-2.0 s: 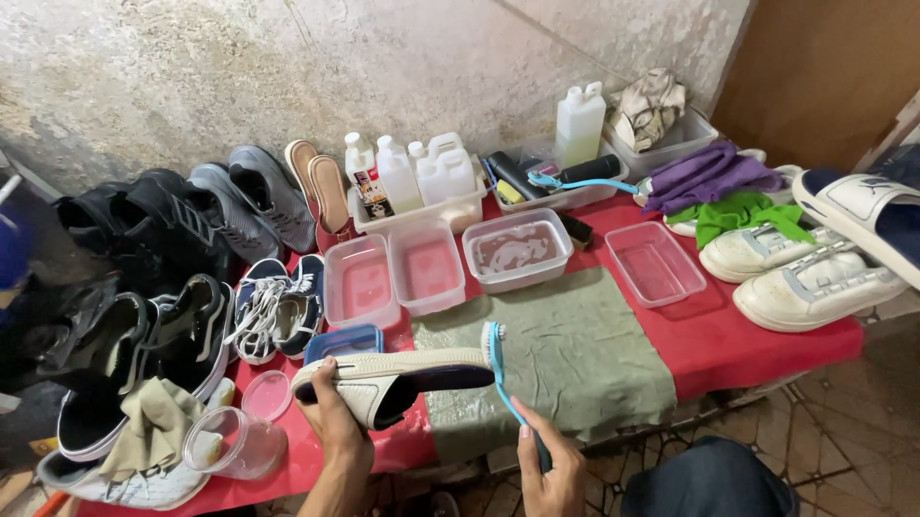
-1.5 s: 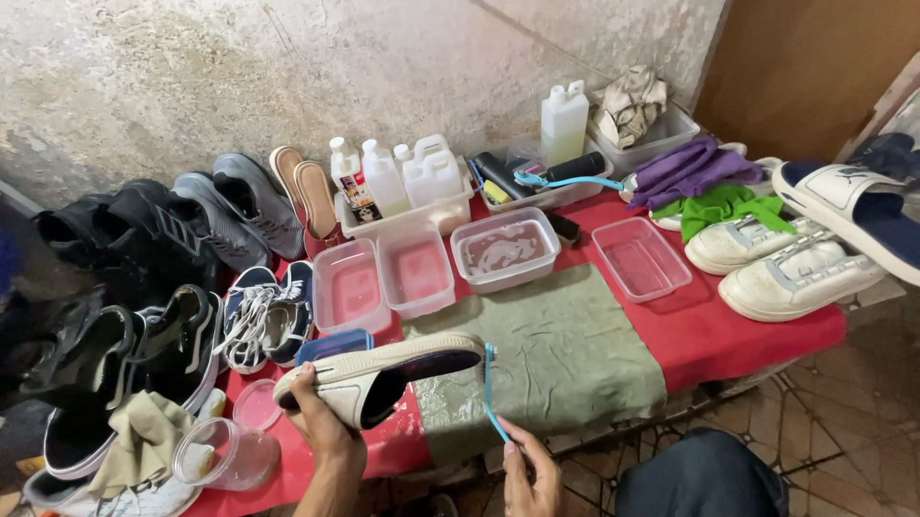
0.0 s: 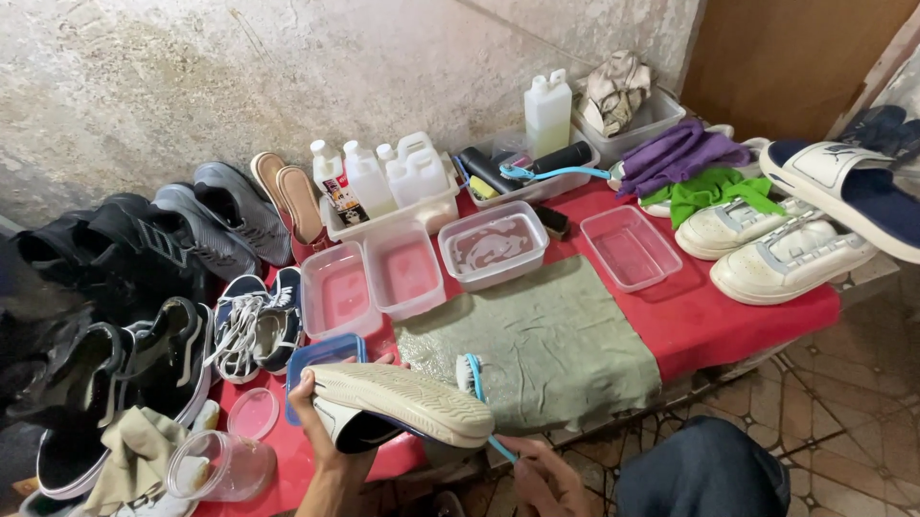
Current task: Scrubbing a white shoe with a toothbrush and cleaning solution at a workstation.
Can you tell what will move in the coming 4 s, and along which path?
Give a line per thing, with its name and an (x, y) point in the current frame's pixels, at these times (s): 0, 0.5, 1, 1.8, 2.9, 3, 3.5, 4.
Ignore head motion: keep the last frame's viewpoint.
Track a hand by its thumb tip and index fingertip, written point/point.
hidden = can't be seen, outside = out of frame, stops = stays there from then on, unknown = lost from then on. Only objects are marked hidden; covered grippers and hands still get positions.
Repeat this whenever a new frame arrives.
white and navy slide sandal: (395, 404) (389, 385) (400, 389) (370, 378) (377, 387) (381, 387) (399, 390) (391, 388)
light blue scrubbing brush: (484, 412) (532, 392) (486, 420) (495, 419) (392, 285) (392, 294) (461, 382) (463, 410)
left hand: (310, 374)/(358, 362) (348, 368)/(309, 356) (412, 368)/(347, 350) (395, 361)/(316, 340) (367, 376)/(351, 335) (365, 377)/(347, 332) (389, 383)/(384, 349) (374, 392)/(371, 362)
right hand: (521, 457)/(499, 435) (561, 427)/(544, 406) (502, 448)/(488, 429) (508, 445)/(500, 430) (410, 288)/(408, 279) (415, 301)/(411, 296) (492, 409)/(469, 383) (493, 436)/(472, 417)

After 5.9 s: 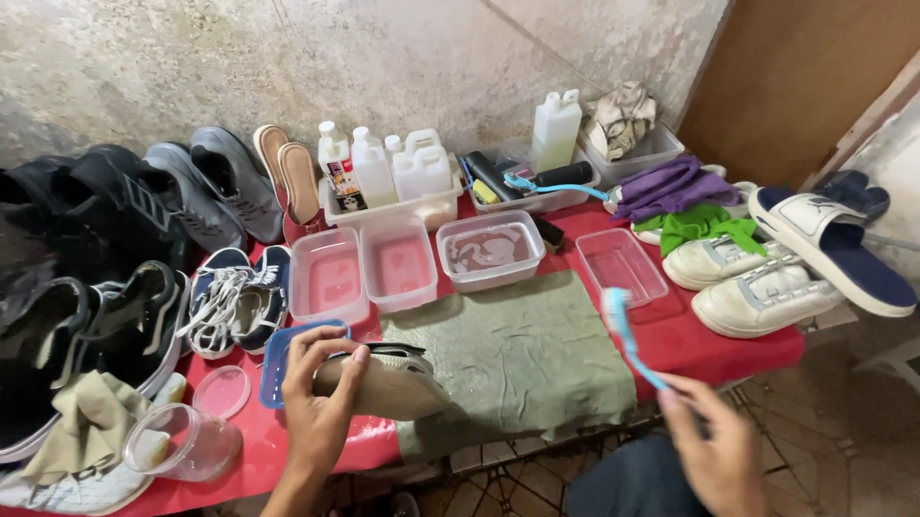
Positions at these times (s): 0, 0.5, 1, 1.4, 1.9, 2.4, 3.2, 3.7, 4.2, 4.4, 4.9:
white and navy slide sandal: (381, 383) (389, 363) (423, 363) (456, 362) (525, 351) (591, 334) (593, 331) (589, 333) (523, 362) (502, 371) (462, 369)
light blue scrubbing brush: (640, 363) (699, 369) (763, 375) (508, 316) (601, 320) (687, 306) (693, 307) (686, 311) (610, 334) (585, 334) (510, 250)
left hand: (360, 349)/(361, 350) (393, 345)/(374, 342) (419, 319)/(412, 325) (484, 315)/(466, 323) (439, 364)/(429, 355) (447, 441)/(453, 397) (450, 446)/(456, 439) (464, 468)/(476, 456) (485, 448)/(454, 367) (473, 440)/(436, 369) (428, 406)/(434, 356)

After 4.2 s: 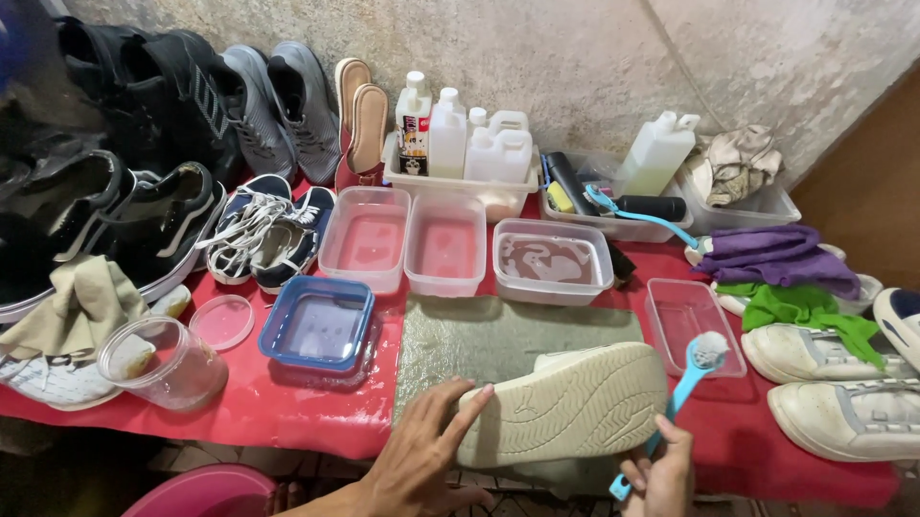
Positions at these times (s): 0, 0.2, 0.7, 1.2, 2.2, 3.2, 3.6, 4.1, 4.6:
white and navy slide sandal: (561, 406) (534, 408) (487, 390) (502, 387) (527, 413) (523, 406) (503, 407) (515, 403) (504, 406)
light blue scrubbing brush: (671, 406) (643, 397) (579, 272) (562, 259) (568, 265) (572, 286) (570, 284) (593, 366) (614, 365)
left hand: (490, 494)/(484, 387) (479, 481)/(464, 383) (435, 419)/(461, 365) (463, 427)/(472, 367) (467, 451)/(495, 414) (489, 435)/(493, 436) (442, 439)/(465, 434) (473, 437)/(479, 377) (501, 374)/(519, 350)
right hand: (664, 419)/(650, 427) (630, 412)/(629, 415) (618, 285)/(604, 281) (581, 268)/(581, 265) (584, 287)/(575, 276) (595, 304)/(585, 287) (590, 303)/(582, 287) (610, 390)/(603, 376) (617, 393)/(616, 395)

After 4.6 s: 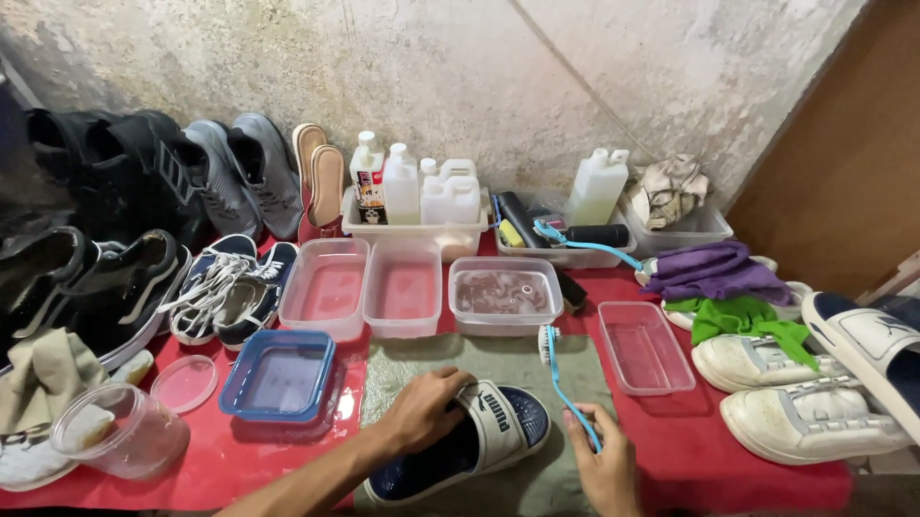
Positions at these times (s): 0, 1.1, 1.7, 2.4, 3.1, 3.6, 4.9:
white and navy slide sandal: (460, 442) (453, 448) (446, 448) (446, 448) (446, 446) (446, 449) (432, 430)
light blue scrubbing brush: (563, 391) (541, 398) (450, 297) (464, 348) (505, 487) hidden (450, 455)
left hand: (456, 410)/(472, 384) (413, 487)/(417, 372) (409, 479)/(452, 393) (410, 484)/(445, 398) (411, 486)/(449, 400) (416, 479)/(449, 400) (401, 439)/(444, 399)
right hand: (568, 418)/(569, 420) (551, 429)/(549, 404) (466, 308)/(467, 300) (485, 368)/(486, 351) outside/(520, 494) unknown

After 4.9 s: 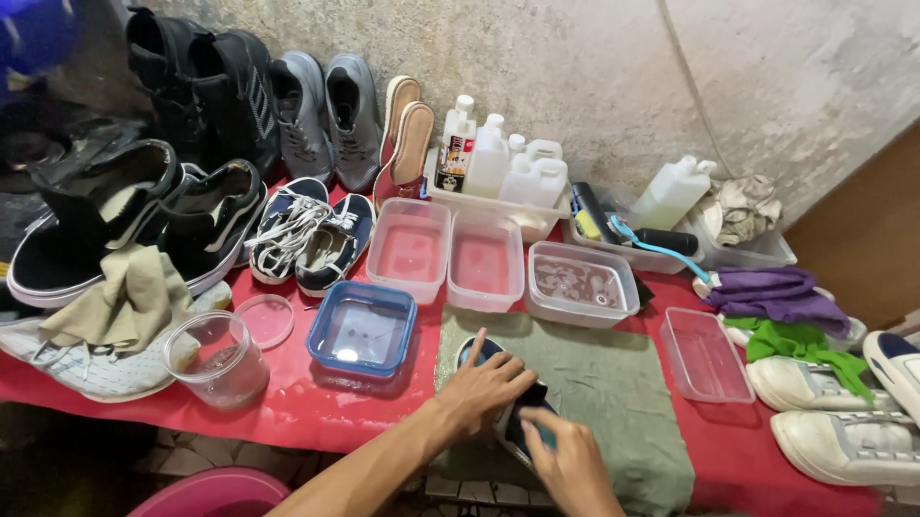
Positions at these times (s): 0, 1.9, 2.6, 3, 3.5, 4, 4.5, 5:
white and navy slide sandal: (515, 405) (538, 424) (535, 421) (533, 420) (533, 422) (522, 420) stops
light blue scrubbing brush: (543, 432) hidden (548, 407) (537, 408) (536, 410) (545, 408) (540, 441) hidden
left hand: (479, 409)/(531, 378) (502, 449)/(535, 378) (516, 436)/(524, 415) (501, 423)/(512, 427) (517, 384)/(514, 391) (493, 331)/(501, 305) (506, 467)/(508, 358) (483, 495)/(505, 363)

